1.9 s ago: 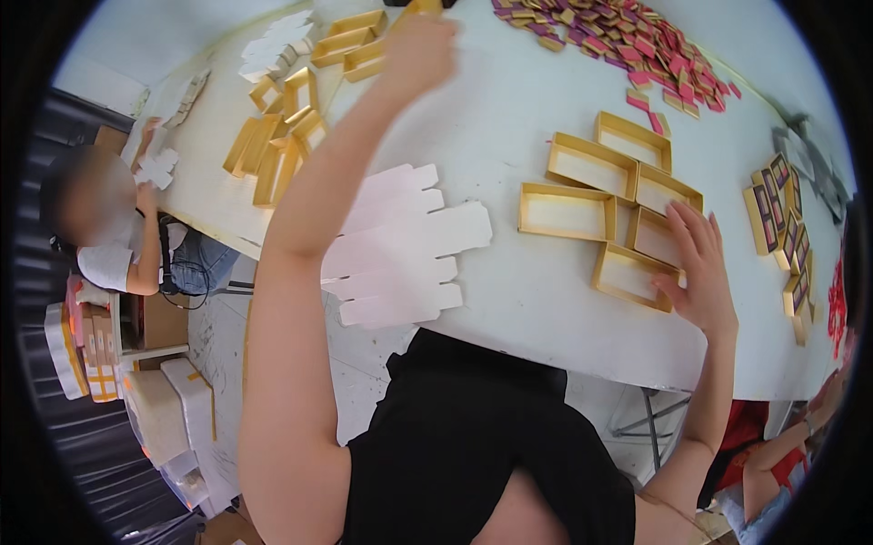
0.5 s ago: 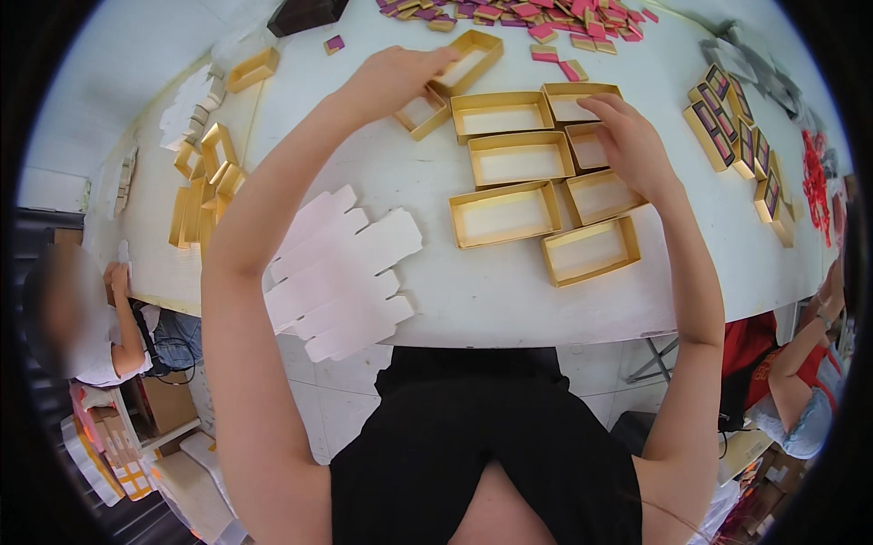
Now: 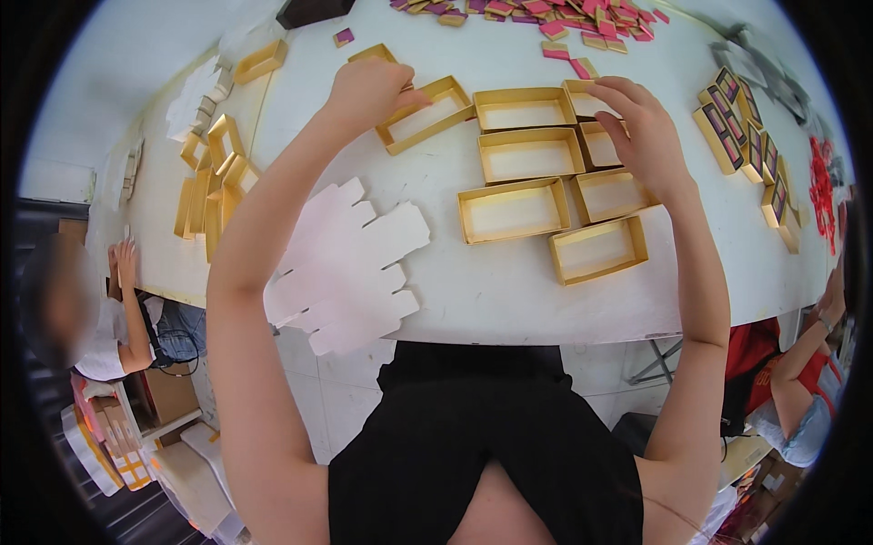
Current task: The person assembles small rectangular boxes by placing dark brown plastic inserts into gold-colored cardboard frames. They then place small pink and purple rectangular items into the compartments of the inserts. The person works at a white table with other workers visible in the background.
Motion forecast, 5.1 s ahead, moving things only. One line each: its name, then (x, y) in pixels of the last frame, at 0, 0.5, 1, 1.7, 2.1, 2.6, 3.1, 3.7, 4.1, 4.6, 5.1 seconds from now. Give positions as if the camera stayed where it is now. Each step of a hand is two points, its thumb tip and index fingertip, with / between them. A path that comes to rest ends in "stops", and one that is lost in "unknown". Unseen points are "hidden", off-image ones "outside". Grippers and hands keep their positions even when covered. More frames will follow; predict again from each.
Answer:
gold cardboard box: (597, 98) (610, 106) (610, 106) (632, 87) (634, 80) (631, 72) stops
gold cardboard box: (607, 143) (607, 143) (607, 143) (643, 125) (642, 114) (641, 106) stops
gold cardboard box: (614, 193) (632, 190) (632, 196) (616, 154) (620, 144) (622, 143) (643, 149) stops
gold cardboard box: (599, 251) (599, 251) (588, 258) (598, 207) (596, 195) (623, 189) (643, 195) (651, 188) stops
gold cardboard box: (524, 108) (524, 108) (524, 108) (555, 79) (558, 67) stops
gold cardboard box: (531, 154) (531, 154) (526, 148) (556, 115) (564, 103) (563, 95) stops
gold cardboard box: (514, 210) (507, 214) (509, 211) (505, 192) (505, 192) (515, 155) (543, 165) (564, 138) stops
gold cardboard box: (426, 114) (425, 114) (434, 74) (478, 82) (461, 72) stops
gold cardboard box: (374, 64) (378, 155) (455, 141) (442, 119) stops
gold cardboard box: (241, 178) (241, 178) (241, 178) (241, 178) (241, 178) (241, 178) (241, 178) (241, 178) (241, 178) (279, 149) (548, 218)
gold cardboard box: (218, 225) (218, 225) (218, 225) (218, 225) (218, 225) (218, 225) (218, 225) (218, 225) (218, 225) (246, 217) (247, 201)
gold cardboard box: (224, 142) (224, 142) (224, 142) (224, 142) (224, 142) (224, 142) (224, 142) (224, 142) (224, 142) (263, 115) (275, 120)
gold cardboard box: (199, 202) (199, 202) (199, 202) (199, 202) (199, 202) (199, 202) (199, 202) (199, 202) (206, 219) (221, 154) (236, 142)
left hand: (427, 98)/(394, 95) (385, 110)/(366, 118) (457, 122)/(461, 92) (465, 108)/(473, 81) (488, 208)/(482, 107) (475, 134)/(529, 98) (570, 143)/(611, 107) (360, 61)/(345, 23) (229, 191)/(213, 174) (256, 159)/(255, 150) (247, 166)/(251, 156)
right hand: (601, 116)/(589, 90) (532, 216)/(528, 145) (533, 189)/(538, 129) (575, 180)/(582, 111) (587, 200)/(592, 120) (638, 176)/(632, 122) (668, 179)/(667, 173) (626, 183)/(604, 127) (567, 153)/(535, 103) (287, 199)/(295, 194) (617, 240)/(607, 234)

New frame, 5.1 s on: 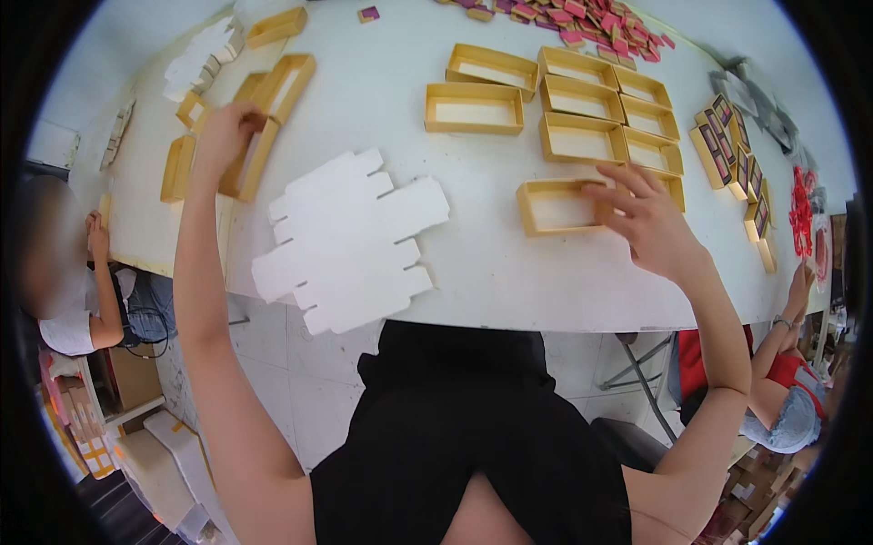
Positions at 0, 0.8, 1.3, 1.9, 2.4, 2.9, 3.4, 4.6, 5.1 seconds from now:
gold cardboard box: (563, 206) (588, 176) stops
gold cardboard box: (250, 161) (491, 168) (491, 168) (491, 168) (491, 168) (491, 168) (491, 168) (491, 168) (499, 122)
gold cardboard box: (286, 86) (439, 101) (626, 265) (662, 239) stops
gold cardboard box: (247, 98) (400, 163) (535, 320) (593, 238) (596, 221) stops
gold cardboard box: (177, 168) (177, 168) (177, 168) (177, 168) (166, 178) (291, 72) (281, 80) (424, 139) (482, 264)
gold cardboard box: (194, 112) (194, 112) (194, 112) (194, 112) (194, 112) (240, 59) (258, 69) (352, 154) (505, 213)
gold cardboard box: (276, 27) (276, 27) (276, 27) (276, 27) (276, 27) (276, 27) (285, 20) (413, 60) (479, 158)
left hand: (249, 129)/(255, 119) (396, 134)/(427, 118) (570, 287)/(602, 268) (648, 216)/(658, 203) (211, 115)/(199, 128) (261, 79)/(266, 58) (302, 40)/(276, 18) (368, 133)/(365, 119) (474, 242)/(462, 231)
right hand: (620, 234)/(611, 228) (605, 207)/(607, 191) (642, 303)/(642, 290) (686, 256)/(685, 245) (682, 270)/(685, 253) (686, 283)/(686, 267) (686, 291)/(685, 276) (687, 293)/(691, 276) (678, 281)/(688, 263)

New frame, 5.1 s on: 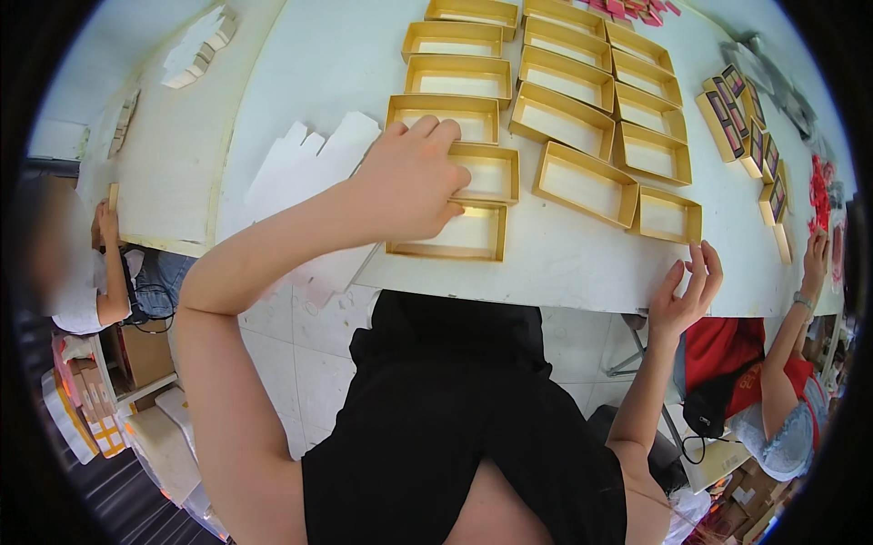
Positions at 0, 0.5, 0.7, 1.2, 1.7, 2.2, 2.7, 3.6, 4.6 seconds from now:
gold cardboard box: (640, 48) (640, 48) (640, 48) (640, 48) (639, 60) (624, 25) (624, 25) (635, 68) (638, 81)
gold cardboard box: (647, 78) (647, 78) (647, 78) (647, 78) (651, 103) (650, 85) stops
gold cardboard box: (471, 173) (459, 157) stops
stack of flat white box blanks: (311, 198) (310, 193) (251, 160) (229, 161) stops
left hand: (450, 208)/(437, 197) (364, 264)/(346, 192) (300, 191)/(276, 138) outside (526, 28)/(536, 18) outside outside outside outside/(592, 1)
right hand: (684, 261)/(694, 242) (665, 241)/(681, 191) (658, 235)/(668, 167) (705, 98)/(695, 79) (689, 83)/(672, 66) (665, 28)/outside outside (652, 85)/(634, 56) (659, 54)/(664, 46)

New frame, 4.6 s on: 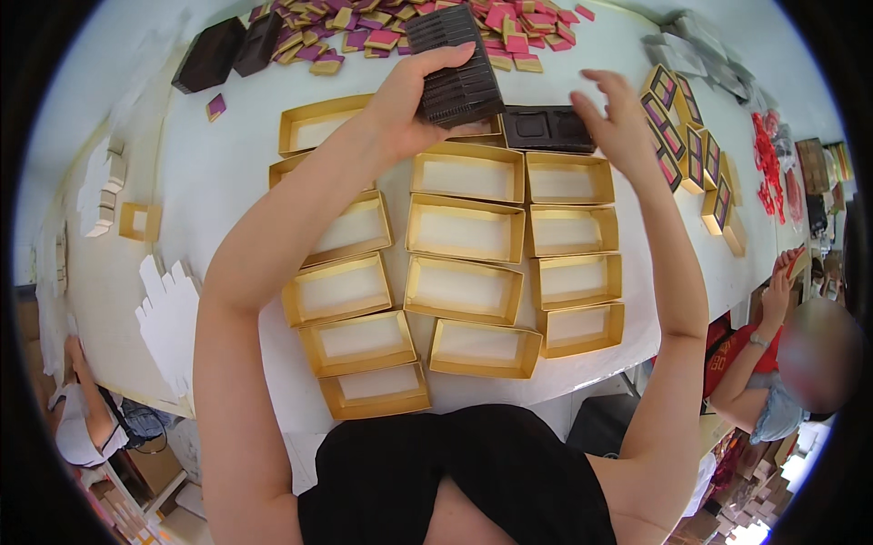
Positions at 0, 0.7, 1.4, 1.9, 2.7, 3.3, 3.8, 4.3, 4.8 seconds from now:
gold cardboard box: (550, 134) (550, 132) (563, 117) stops
gold cardboard box: (569, 180) (569, 180) (569, 180) (569, 180) (565, 186) (565, 180) (638, 293) stops
gold cardboard box: (573, 230) (573, 230) (573, 230) (573, 230) (573, 230) (573, 230) (573, 230) (564, 225) (608, 156)
stack of dark brown plastic inserts: (456, 65) (458, 67) (460, 65) (491, 99) (508, 128) (516, 147) (607, 324) (537, 263) (543, 245)
dark brown plastic insert: (550, 128) (550, 126) (558, 114) (564, 104) stops
dark brown plastic insert: hidden hidden (509, 70) (588, 180) (564, 172) (563, 169) (640, 269) stops
dark brown plastic insert: hidden hidden hidden hidden hidden hidden (658, 270) (568, 259) (630, 200)
left hand: (466, 43)/(482, 54) (474, 46)/(487, 50) (484, 57)/(493, 61) (516, 57)/(516, 74) (519, 98)/(519, 110) (537, 104)/(528, 104) (635, 162)/(627, 124) (544, 180)/(538, 180) (553, 180)/(534, 157)
right hand: (573, 94)/(578, 79) (570, 100)/(574, 101) (496, 63)/(494, 55) (612, 203)/(600, 154) (594, 175)/(580, 156) (582, 174)/(574, 161) (656, 167)/(635, 118) (598, 228)/(572, 186) (635, 209)/(640, 165)

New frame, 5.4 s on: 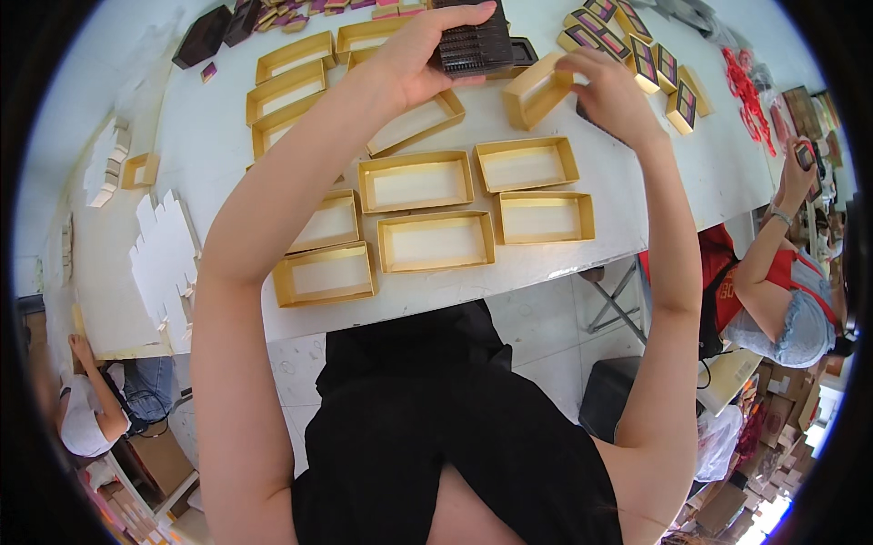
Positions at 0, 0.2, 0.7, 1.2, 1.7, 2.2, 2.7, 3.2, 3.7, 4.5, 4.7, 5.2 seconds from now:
gold cardboard box: (537, 91) (523, 102) (519, 104) (524, 107) (532, 85) (548, 94) (522, 106) (522, 106) (501, 115) (505, 122) (503, 116) (498, 118)
stack of dark brown plastic inserts: (472, 35) (464, 41) (464, 49) (444, 34) (467, 50) (501, 62) (452, 56) (450, 55) (444, 45) (497, 63) (492, 47) (466, 55)
dark brown plastic insert: (595, 116) (595, 116) (595, 116) (595, 116) (601, 119) (607, 122) (612, 124) (561, 87) (509, 99) (519, 113) (515, 106) (513, 108)
left hand: (488, 11)/(492, 13) (482, 17)/(484, 19) (489, 22)/(481, 30) outside/(447, 6) outside/(507, 13) (508, 10)/(527, 31) (454, 14)/(463, 24) (451, 9)/(464, 24) (448, 25)/(470, 34) (517, 67)/(510, 62) (518, 53)/(506, 51) (481, 46)/(480, 55)
right hand: (577, 92)/(566, 66) (557, 74)/(550, 57) (546, 92)/(543, 85) (493, 82)/(475, 78) (561, 61)/(555, 49) (570, 74)/(570, 73) (573, 94)/(578, 73) (583, 112)/(562, 69) (520, 130)/(497, 96) (517, 130)/(497, 103) (515, 129)/(495, 101) (528, 97)/(545, 103)

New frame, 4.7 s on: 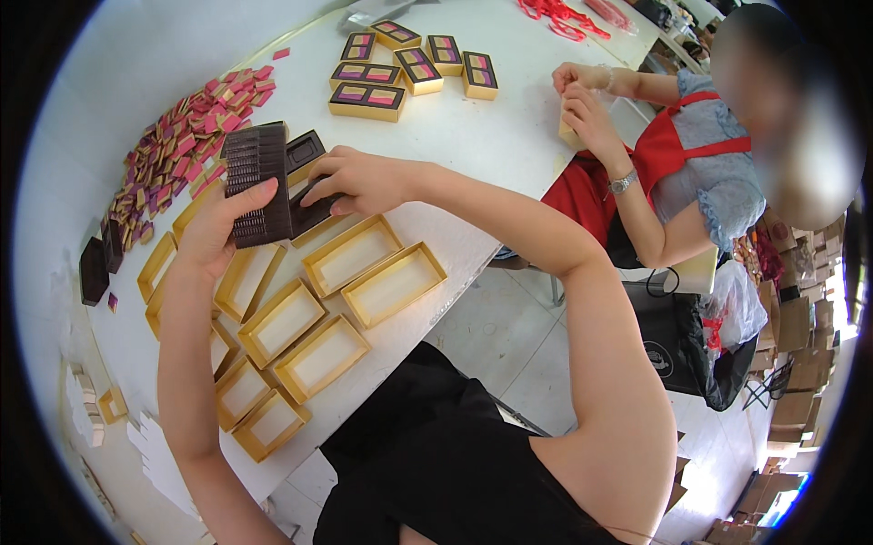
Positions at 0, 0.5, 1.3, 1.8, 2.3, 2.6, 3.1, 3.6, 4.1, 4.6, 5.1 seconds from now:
gold cardboard box: (325, 213) (322, 216) (336, 213) (336, 207) (344, 198) (329, 211) (331, 208) (334, 205) (333, 201) (316, 206) (329, 203)
stack of dark brown plastic inserts: (259, 184) (247, 205) (251, 202) (259, 197) (246, 191) (242, 198) (257, 195) (260, 196) (243, 191) (233, 188) (209, 204)
dark brown plastic insert: (318, 206) (317, 208) (332, 205) (332, 200) (335, 193) (323, 204) (326, 203) (329, 200) (329, 195) (312, 201) (318, 203)
left hand: (273, 179)/(278, 171) (248, 194)/(261, 192) (249, 189)/(265, 190) (262, 183)/(275, 181) (243, 178)/(256, 176) (239, 187)/(258, 183) (256, 183)/(270, 181) (257, 186)/(270, 181) (245, 186)/(255, 178) (221, 172)/(238, 171) (206, 184)/(218, 181)
right hand: (336, 219)/(307, 208) (328, 186)/(346, 178) (343, 194)/(329, 182) (336, 172)/(333, 176) (335, 167)/(336, 172) (324, 185)/(324, 180) (311, 192)/(303, 188) (325, 195)/(311, 184) (351, 166)/(337, 161) (324, 219)/(303, 181) (349, 201)/(310, 180)

